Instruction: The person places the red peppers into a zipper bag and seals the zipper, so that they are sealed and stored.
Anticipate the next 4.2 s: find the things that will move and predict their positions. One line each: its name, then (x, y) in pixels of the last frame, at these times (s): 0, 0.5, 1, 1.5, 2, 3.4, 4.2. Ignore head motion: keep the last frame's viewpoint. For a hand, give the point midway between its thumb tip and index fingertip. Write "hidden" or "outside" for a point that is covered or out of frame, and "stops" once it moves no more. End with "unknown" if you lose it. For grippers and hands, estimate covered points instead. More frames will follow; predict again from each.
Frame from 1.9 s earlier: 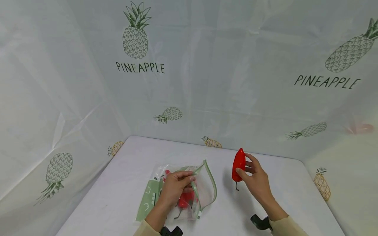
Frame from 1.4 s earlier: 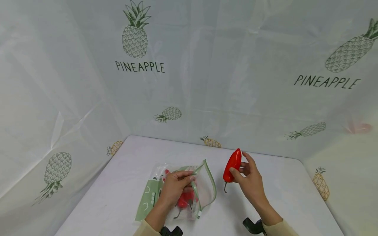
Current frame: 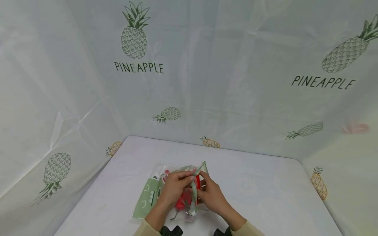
red pepper: (197, 186) (194, 194) (194, 195) (194, 196) (190, 195) (201, 184) (210, 176)
clear zipper bag with green print: (174, 193) (175, 193) (176, 193) (176, 194) (176, 195) (192, 183) (208, 170)
left hand: (197, 177) (193, 175) (194, 177) (196, 183) (200, 191) (206, 217) (185, 183)
right hand: (194, 183) (199, 181) (210, 166) (205, 169) (208, 169) (228, 162) (249, 187)

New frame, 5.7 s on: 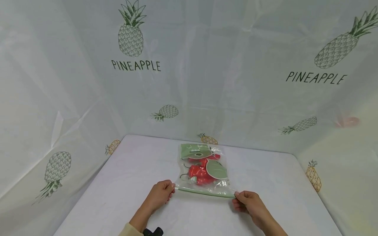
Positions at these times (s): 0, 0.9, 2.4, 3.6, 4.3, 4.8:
left hand: (175, 192) (177, 198) (179, 199) (179, 198) (180, 196) (178, 194)
right hand: (237, 200) (233, 195) (179, 197) (180, 197) (180, 196) (182, 195)

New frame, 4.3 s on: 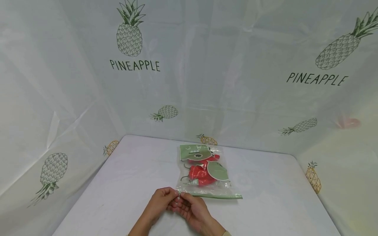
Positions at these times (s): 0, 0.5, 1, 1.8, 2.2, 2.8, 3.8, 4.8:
left hand: (180, 198) (177, 196) (175, 194) (173, 194) (172, 193) unknown
right hand: (179, 198) (182, 197) (184, 196) (188, 196) (190, 197) (195, 197) (199, 197) (209, 197)

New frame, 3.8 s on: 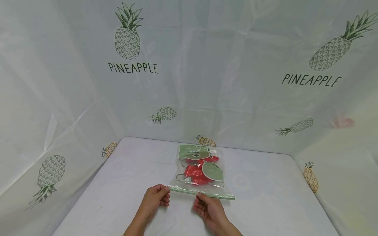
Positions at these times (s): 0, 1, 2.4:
right hand: (198, 198) (208, 198) (226, 198)

